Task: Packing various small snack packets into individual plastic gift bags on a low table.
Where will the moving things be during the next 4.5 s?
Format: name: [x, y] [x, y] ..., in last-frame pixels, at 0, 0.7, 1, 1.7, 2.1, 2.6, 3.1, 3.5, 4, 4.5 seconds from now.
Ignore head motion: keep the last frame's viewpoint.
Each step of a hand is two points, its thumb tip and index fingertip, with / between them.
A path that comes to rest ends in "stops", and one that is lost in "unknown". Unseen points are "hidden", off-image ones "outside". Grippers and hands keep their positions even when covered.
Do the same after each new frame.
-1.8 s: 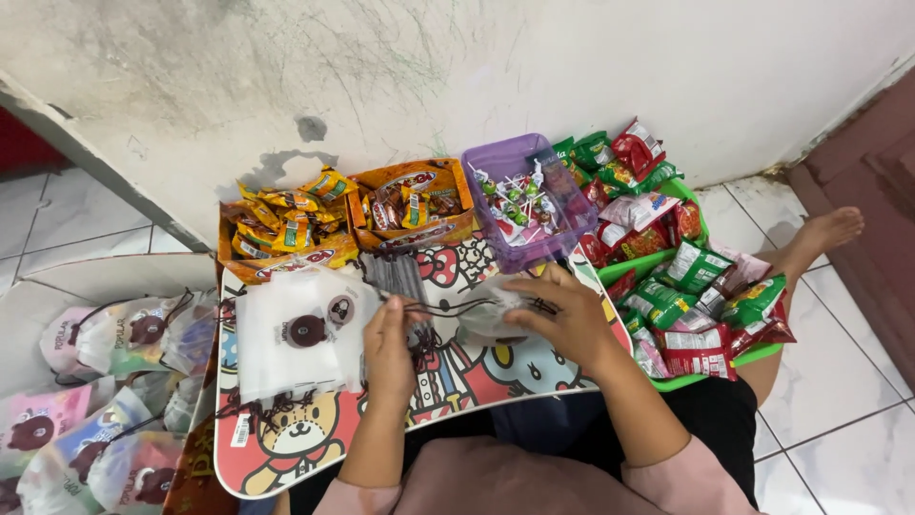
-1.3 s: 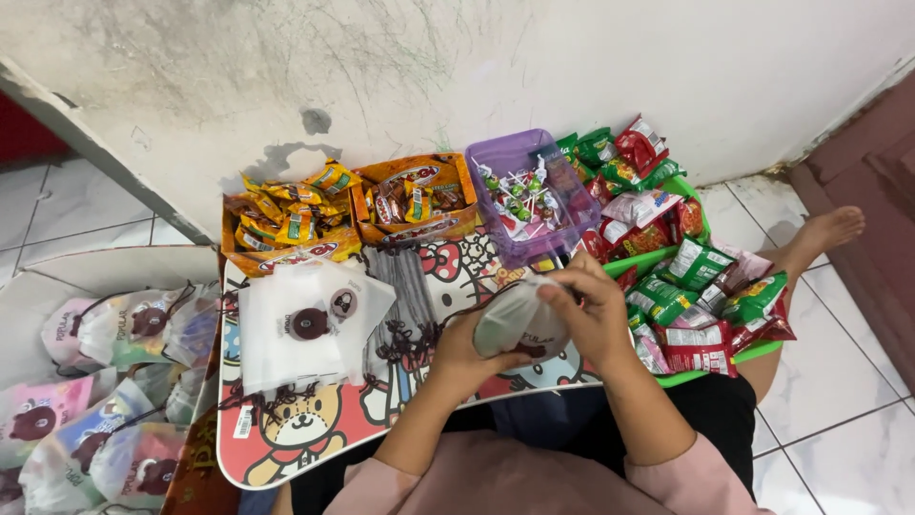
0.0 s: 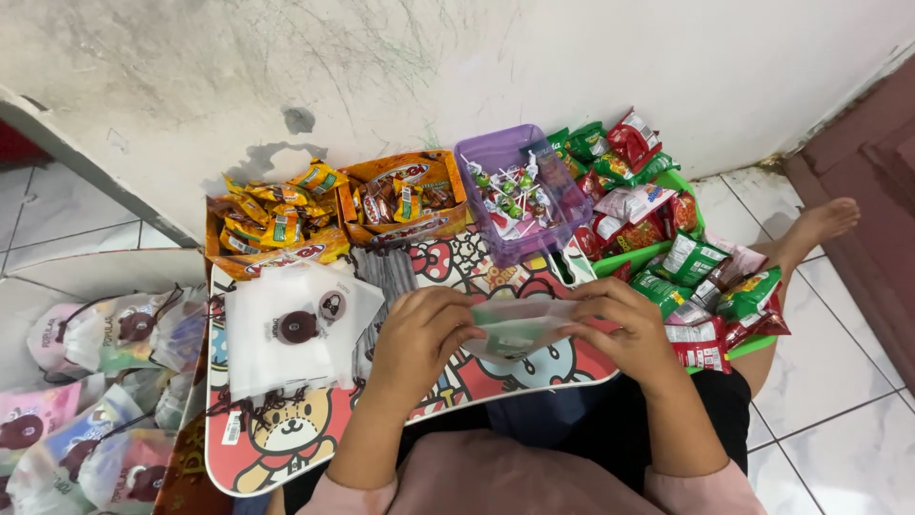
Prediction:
filled gift bag with green and red snacks: [520, 326] [542, 308] [527, 319] [526, 327] [512, 325] [517, 325] [518, 325] [525, 327] [516, 349] [499, 373]
left hand: [483, 326]/[472, 321] [478, 283]/[485, 281] [461, 284]/[456, 268] [476, 293]/[473, 302] [474, 294]/[471, 301] [474, 294]/[469, 301] [477, 294]/[465, 294] [473, 293]/[474, 311] [493, 357]/[473, 334] [470, 367]/[457, 330]
right hand: [562, 324]/[572, 318] [587, 357]/[585, 354] [487, 389]/[486, 365] [494, 328]/[510, 291] [497, 304]/[514, 281] [545, 292]/[556, 301] [554, 289]/[563, 304] [571, 286]/[569, 302] [592, 286]/[570, 283] [561, 288]/[545, 296]

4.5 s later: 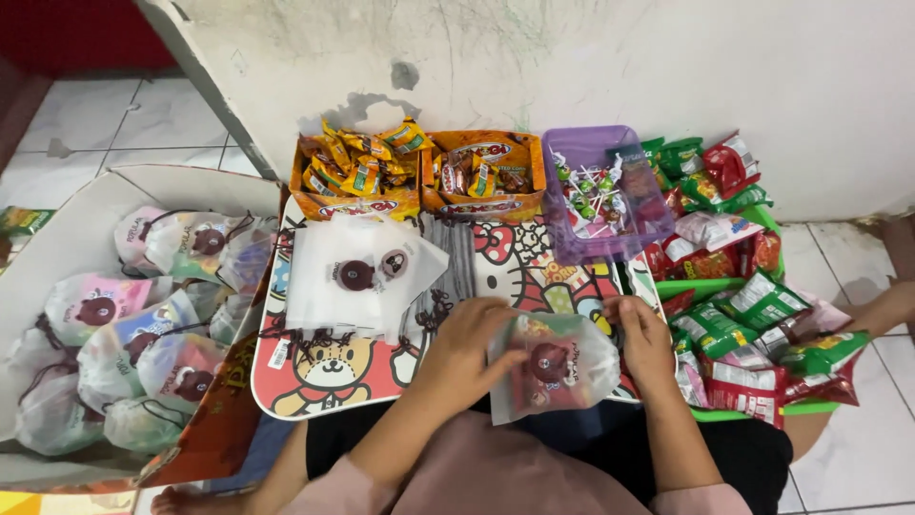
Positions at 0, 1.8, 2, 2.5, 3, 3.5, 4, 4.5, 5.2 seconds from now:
pink Sponge snack packet: [716, 230] [716, 230] [716, 230] [716, 230] [735, 239] [573, 329] [552, 294] [547, 289] [551, 287]
red snack packet: hidden hidden hidden hidden hidden [690, 300] [690, 300] [690, 300] [658, 304]
right hand: [625, 298]/[604, 303] [617, 307]/[612, 299] [619, 306]/[615, 297] [687, 281]/[694, 263] [736, 270]/[741, 253] [593, 323]/[587, 306] [603, 319]/[606, 295] [681, 329]/[680, 312] [681, 315]/[669, 303]

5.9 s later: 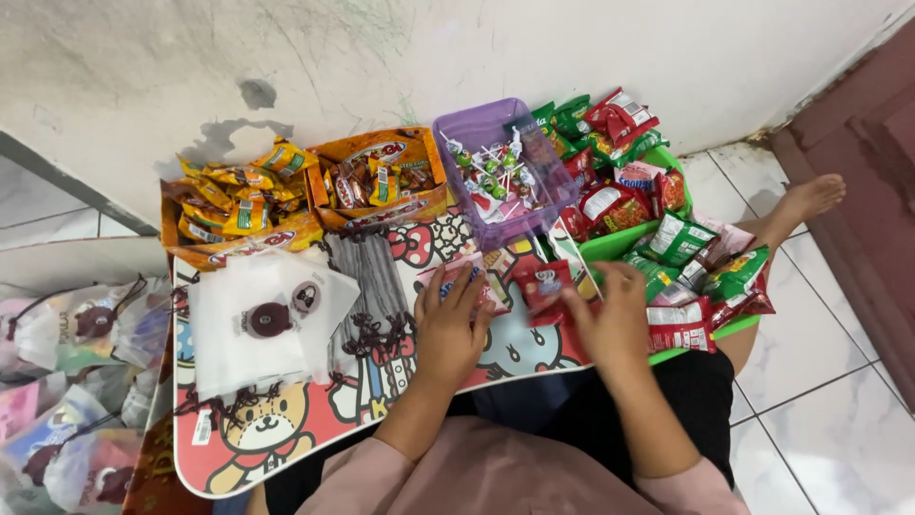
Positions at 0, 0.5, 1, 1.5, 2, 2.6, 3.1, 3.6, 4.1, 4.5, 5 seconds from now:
frosted drawstring bag with bear logo: [295, 299] [295, 299] [295, 299] [295, 299] [295, 299] [295, 299] [295, 299] [290, 305] [304, 290] [384, 315] [405, 289]
red snack packet: [545, 286] [521, 282] [516, 289] [524, 295] [517, 290] stops
yellow snack packet: [286, 160] [286, 160] [286, 160] [292, 155] [344, 208] [510, 335] [547, 329] [510, 342] [525, 335] stops
left hand: [491, 301]/[482, 275] [493, 308]/[492, 280] [425, 256]/[399, 218] [305, 181]/[297, 175] [345, 213]/[304, 176] [453, 321]/[479, 307] [468, 340]/[459, 318] [387, 326]/[369, 311] [318, 357]/[277, 307] [349, 364]/[340, 298] [345, 351]/[297, 321]
right hand: [565, 291]/[592, 266] [524, 303]/[529, 271] [531, 305]/[542, 269] [530, 304]/[534, 278] [533, 306]/[538, 280] [515, 356]/[522, 324] [543, 341]/[551, 308] [531, 334]/[509, 315] [509, 342]/[497, 312] [466, 366]/[444, 321] [489, 315]/[514, 267]

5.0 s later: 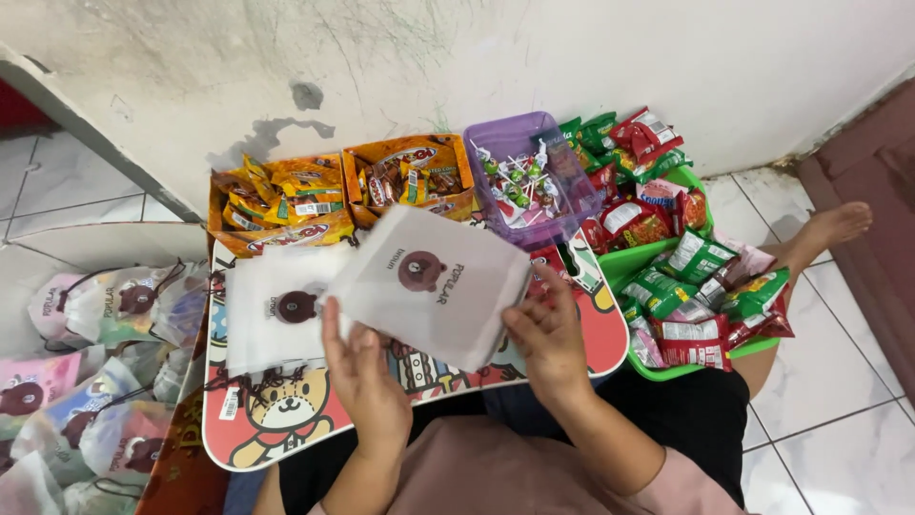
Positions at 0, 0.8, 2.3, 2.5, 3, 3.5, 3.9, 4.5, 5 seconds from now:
frosted drawstring bag with bear logo: [429, 283] [454, 358] [384, 274] [394, 271] [427, 276] [467, 290] [511, 309] [521, 320] [468, 256]
pink Sponge snack packet: [485, 297] [485, 297] [481, 315] [499, 316] [521, 296] [476, 286] [491, 298] [493, 304] [429, 253]
red snack packet: [548, 266] [548, 266] [548, 266] [548, 266] [548, 266] [548, 266] [548, 266] [548, 266] [552, 289]
left hand: [370, 336]/[326, 306] [462, 368]/[454, 313] [410, 300]/[424, 259] [419, 293]/[426, 250] [470, 326]/[478, 271] [527, 363]/[561, 318] [458, 290]/[402, 237] [494, 329]/[479, 297] [450, 282]/[428, 265]
right hand: [506, 315]/[532, 271] [465, 348]/[455, 316] [490, 327]/[467, 279] [507, 329]/[491, 275] [526, 314]/[544, 270] [524, 316]/[518, 308] [552, 311]/[542, 303] [543, 316]/[526, 308] [581, 284]/[575, 271]

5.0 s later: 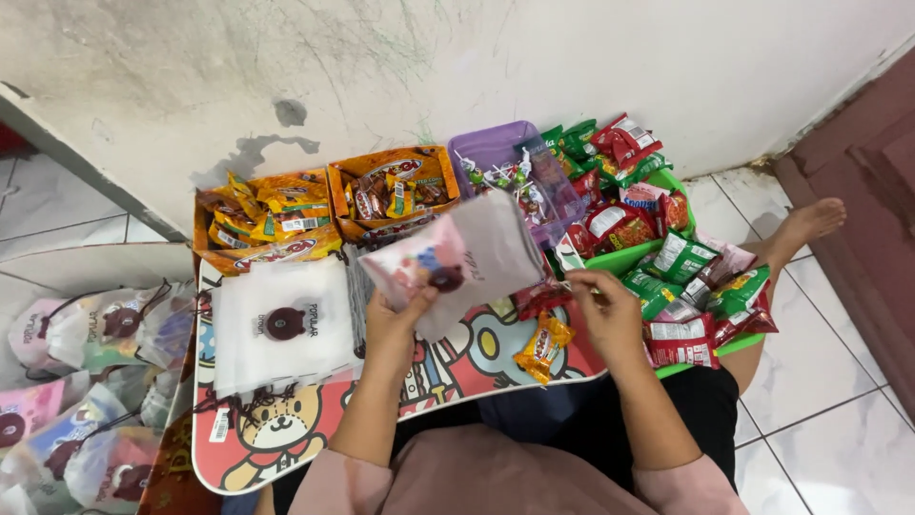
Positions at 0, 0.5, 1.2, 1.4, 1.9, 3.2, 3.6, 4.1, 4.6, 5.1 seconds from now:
frosted drawstring bag with bear logo: [457, 266] [499, 296] [496, 293] [495, 294] [504, 297] [503, 299] [507, 295] [513, 296] [507, 297] [487, 285]
pink Sponge snack packet: [419, 265] [460, 290] [460, 285] [461, 284] [470, 287] [473, 285] [485, 279] [487, 282] [481, 286] [453, 273]
red snack packet: [540, 296] [576, 282] [630, 260] [609, 271] [545, 298] [515, 300] [514, 299] [514, 300] [507, 300] [474, 292]
left hand: [441, 292]/[419, 276] [478, 318]/[465, 302] [472, 307]/[464, 282] [473, 310]/[464, 283] [494, 337]/[474, 282] [491, 345]/[467, 274] [467, 317]/[459, 273] [469, 347]/[465, 276] [479, 338]/[469, 272] [466, 319]/[453, 273]
right hand: [570, 289]/[564, 277] [536, 284]/[540, 254] [644, 262]/[682, 233] [601, 276]/[617, 263] [553, 292]/[565, 278] [509, 313]/[508, 296] [509, 312]/[517, 293] [520, 313]/[526, 303] [522, 323]/[518, 301] [583, 288]/[576, 273]

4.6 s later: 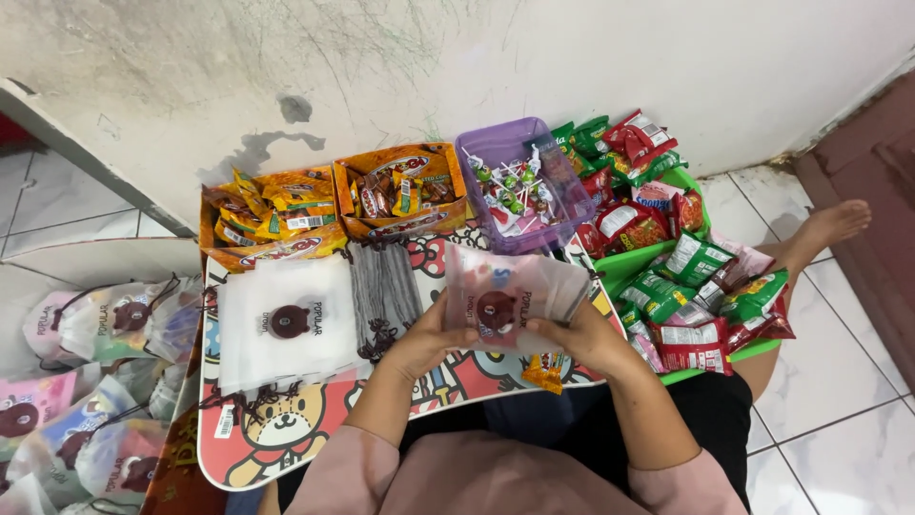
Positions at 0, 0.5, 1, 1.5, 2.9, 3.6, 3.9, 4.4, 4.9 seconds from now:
frosted drawstring bag with bear logo: [513, 298] [493, 285] [494, 289] [505, 301] [521, 327] [540, 291] [508, 290] [521, 317] [520, 317]
pink Sponge snack packet: [486, 286] [459, 272] [457, 274] [469, 281] [494, 307] [493, 294] [497, 293] hidden hidden
red snack packet: [512, 303] [480, 293] [478, 296] [489, 307] hidden hidden [494, 304] [531, 319] [530, 316]
yellow snack packet: [543, 370] [543, 370] [583, 325] [584, 325] hidden [571, 301] [525, 301] stops
left hand: [484, 339]/[475, 271] [470, 319]/[459, 272] [461, 321]/[457, 280] [472, 334]/[468, 281] [493, 363]/[493, 307] [501, 335]/[458, 269] [508, 341]/[490, 287] [504, 336]/[486, 292] [498, 329]/[485, 283]
right hand: [527, 325]/[524, 302] [592, 290]/[585, 274] [571, 333]/[566, 308] [574, 330]/[576, 309] [574, 313]/[572, 303] [521, 342]/[533, 301] [511, 349]/[518, 306] [529, 210]/[524, 201] [530, 221]/[526, 218]

